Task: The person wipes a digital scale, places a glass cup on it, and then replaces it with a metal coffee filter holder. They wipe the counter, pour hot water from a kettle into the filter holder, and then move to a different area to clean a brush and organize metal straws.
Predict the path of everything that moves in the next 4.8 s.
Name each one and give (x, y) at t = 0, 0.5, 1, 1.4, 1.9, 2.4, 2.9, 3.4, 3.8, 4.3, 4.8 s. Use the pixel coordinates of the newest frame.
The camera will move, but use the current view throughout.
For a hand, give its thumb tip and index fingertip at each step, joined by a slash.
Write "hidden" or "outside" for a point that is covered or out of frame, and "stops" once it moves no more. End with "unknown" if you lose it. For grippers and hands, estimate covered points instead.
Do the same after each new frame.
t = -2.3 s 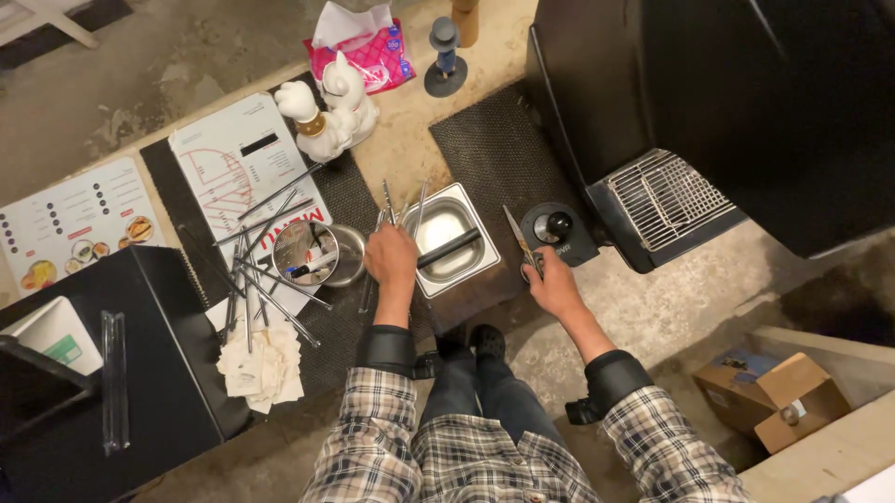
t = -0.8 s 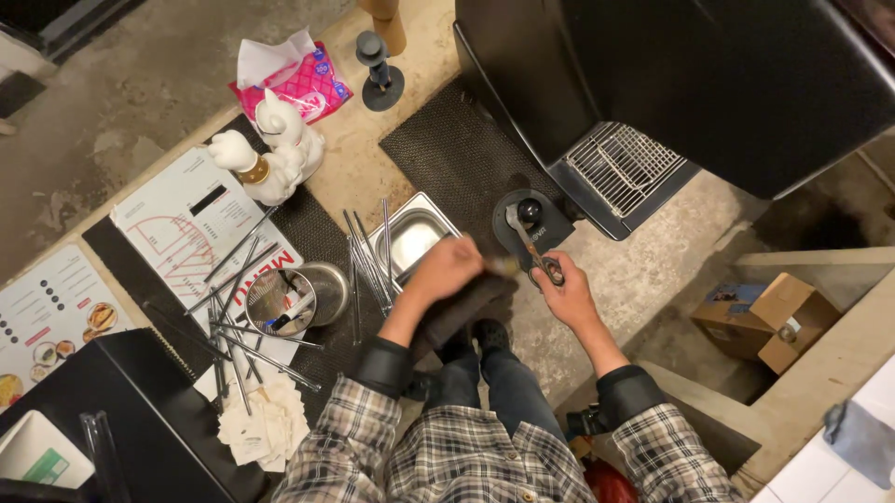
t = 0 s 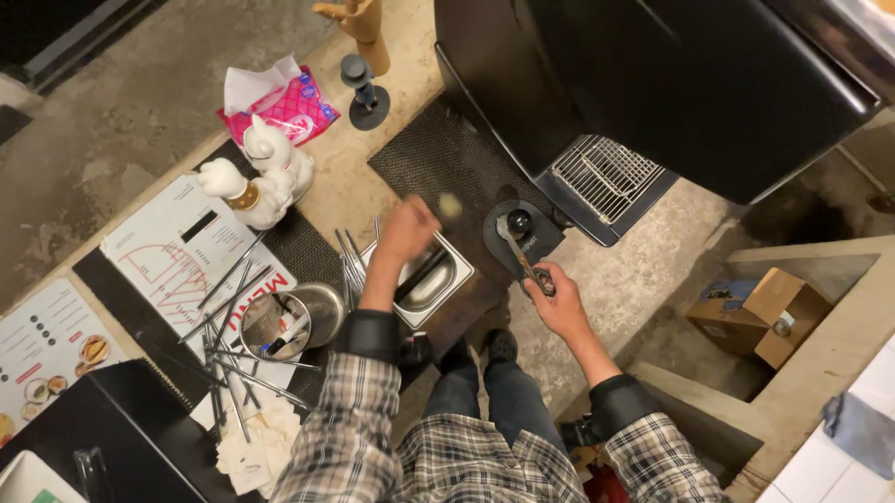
black-handled scissors: (526, 263) (527, 264) (529, 267) (529, 268) (526, 273) (530, 270) (530, 270) (530, 271) (501, 261) (478, 248) (484, 259)
wooden-handled brush: (439, 214) (444, 198) (427, 133) (447, 153) (470, 214) (450, 225) (392, 190) (463, 239) (461, 272) (428, 251) (464, 255)
left hand: (432, 216)/(426, 214) (433, 199)/(426, 194) (424, 148)/(421, 142) (442, 159)/(436, 155) (475, 229)/(470, 223) (456, 229)/(454, 226) (404, 198)/(399, 188) (466, 247)/(469, 242) (459, 265)/(457, 262) (426, 270)/(423, 257) (483, 292)/(476, 261)
right hand: (525, 282)/(533, 272) (529, 283)/(537, 272) (530, 285)/(536, 275) (532, 285)/(538, 277) (528, 290)/(534, 279) (531, 287)/(538, 278) (533, 288)/(542, 277) (533, 289)/(539, 280) (518, 274)/(516, 263) (484, 274)/(501, 237) (507, 287)/(516, 253)

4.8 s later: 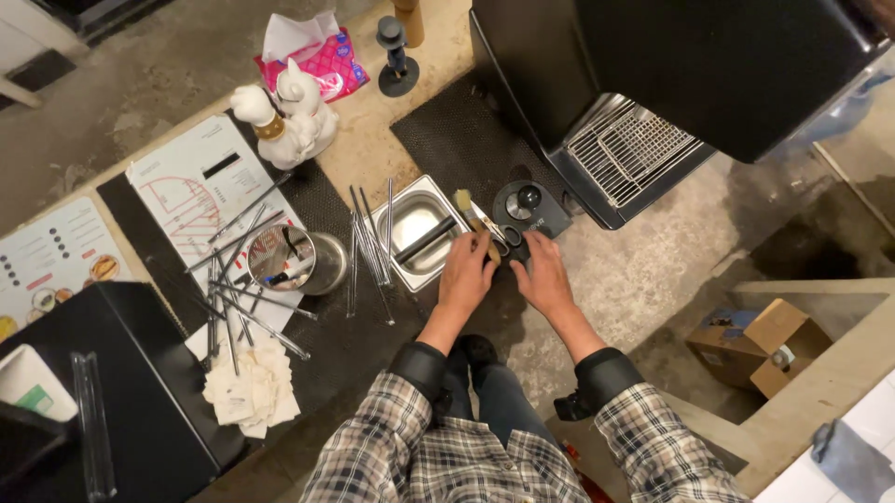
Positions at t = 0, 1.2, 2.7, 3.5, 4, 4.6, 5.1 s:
wrapped black straw: hidden (358, 225) (252, 221) hidden hidden hidden hidden
wrapped black straw: (390, 215) (385, 217) (304, 225) hidden hidden hidden hidden
wrapped black straw: hidden hidden hidden hidden (342, 269) (379, 257) (388, 250)
left hand: (489, 262)/(486, 231) (383, 263)/(384, 264) (255, 259)/(247, 251) (275, 236)/(267, 223) (252, 243)/(241, 230) (377, 291)/(371, 287) (389, 298)/(382, 298)
right hand: (513, 262)/(526, 230) (494, 277)/(499, 275) (286, 243)/(284, 236) (298, 246)/(302, 231) (327, 234)/(335, 224) (385, 264)/(391, 259) (392, 270)/(405, 267)

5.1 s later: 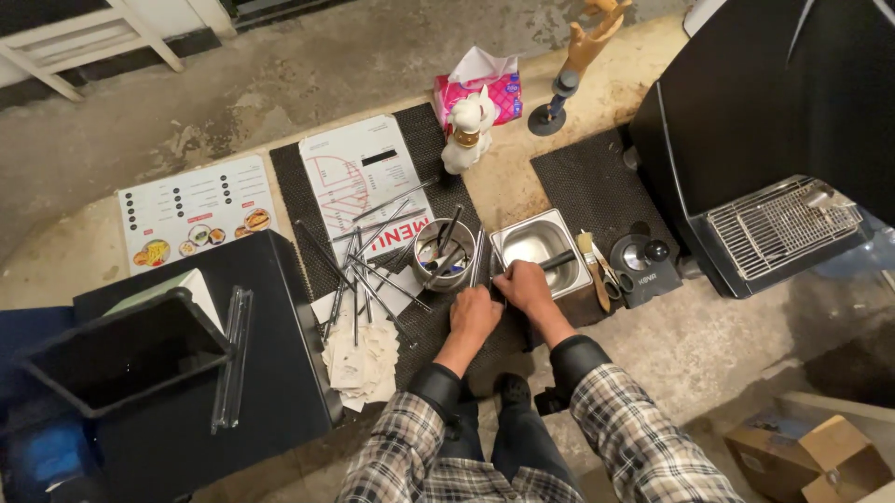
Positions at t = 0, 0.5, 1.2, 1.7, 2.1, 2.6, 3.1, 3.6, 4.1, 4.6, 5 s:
wrapped black straw: (496, 258) (538, 195) (468, 212) hidden hidden hidden hidden hidden hidden hidden hidden
wrapped black straw: (477, 261) (475, 254) (422, 221) (424, 220) hidden hidden hidden hidden hidden hidden hidden
wrapped black straw: hidden hidden (467, 287) (467, 287) (467, 287) (467, 287) (467, 287) (467, 287) (467, 287) (479, 276) (480, 274)
left hand: (493, 301)/(484, 300) (486, 272)/(480, 278) (425, 227)/(420, 223) (415, 226)/(414, 215) (431, 225)/(434, 225) (434, 229)/(429, 202) (434, 220)/(426, 212) (434, 235)/(425, 225) (403, 240)/(404, 234) (403, 276)/(390, 279) (400, 275)/(393, 282)
right hand: (498, 277)/(509, 278) (513, 236)/(519, 242) (460, 236)/(465, 228) (455, 254)/(458, 197) (429, 265)/(449, 188) (447, 231)/(447, 210) (444, 228)/(449, 220) (443, 246)/(441, 226) (484, 252)/(473, 238) (471, 264)/(479, 262) (479, 263)/(486, 255)

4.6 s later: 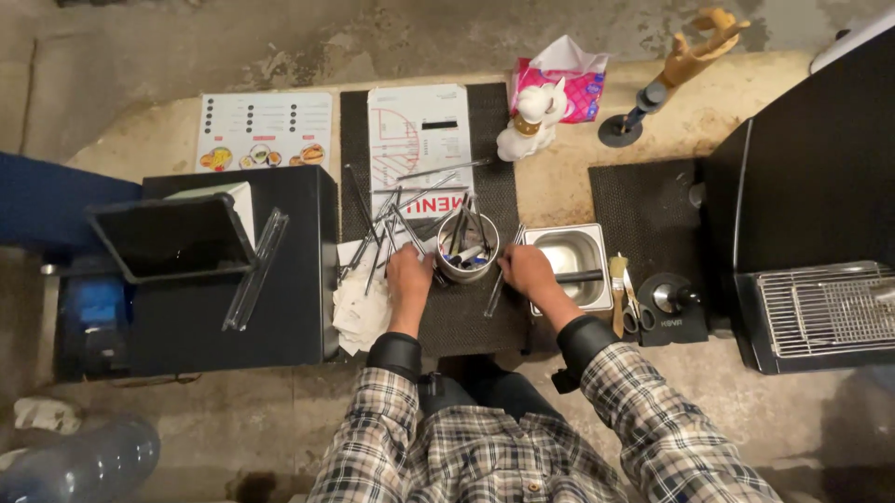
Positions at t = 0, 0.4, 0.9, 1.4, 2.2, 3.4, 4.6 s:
wrapped black straw: (410, 232) (412, 220) (388, 193) (441, 212) (453, 204) hidden hidden
wrapped black straw: (503, 274) (506, 272) (509, 275) (547, 228) (481, 211) hidden hidden
left hand: (430, 251)/(418, 250) (427, 249)/(419, 254) (409, 218)/(402, 221) (445, 221)/(445, 214) (449, 223)/(448, 208) (461, 216)/(465, 198) (459, 218)/(454, 198)
right hand: (500, 260)/(509, 261) (509, 261)/(519, 255) (512, 266)/(528, 271) (536, 243)/(545, 239) (481, 218)/(481, 212) (475, 221)/(483, 214) (468, 228)/(480, 220)

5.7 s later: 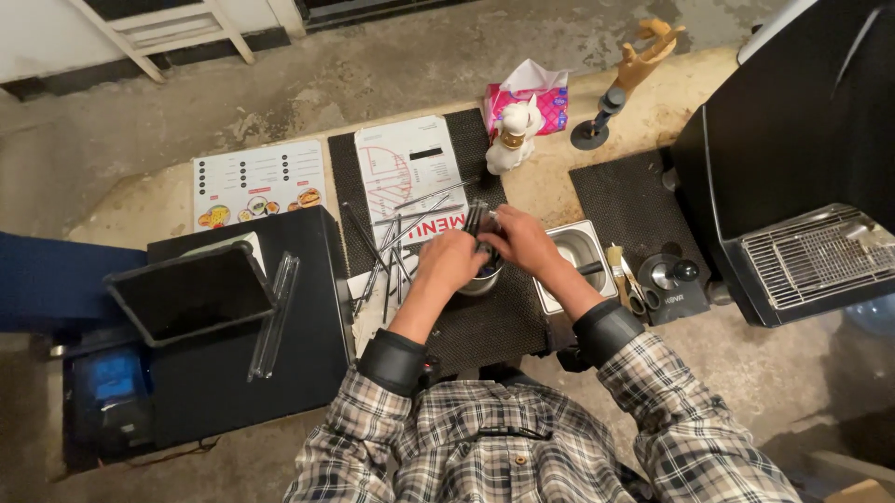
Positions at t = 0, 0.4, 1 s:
left hand: (482, 262)/(468, 251) (481, 226)/(471, 184) (474, 225)/(477, 193)
right hand: (484, 237)/(488, 227) (485, 232)/(497, 227) (484, 224)/(486, 205)

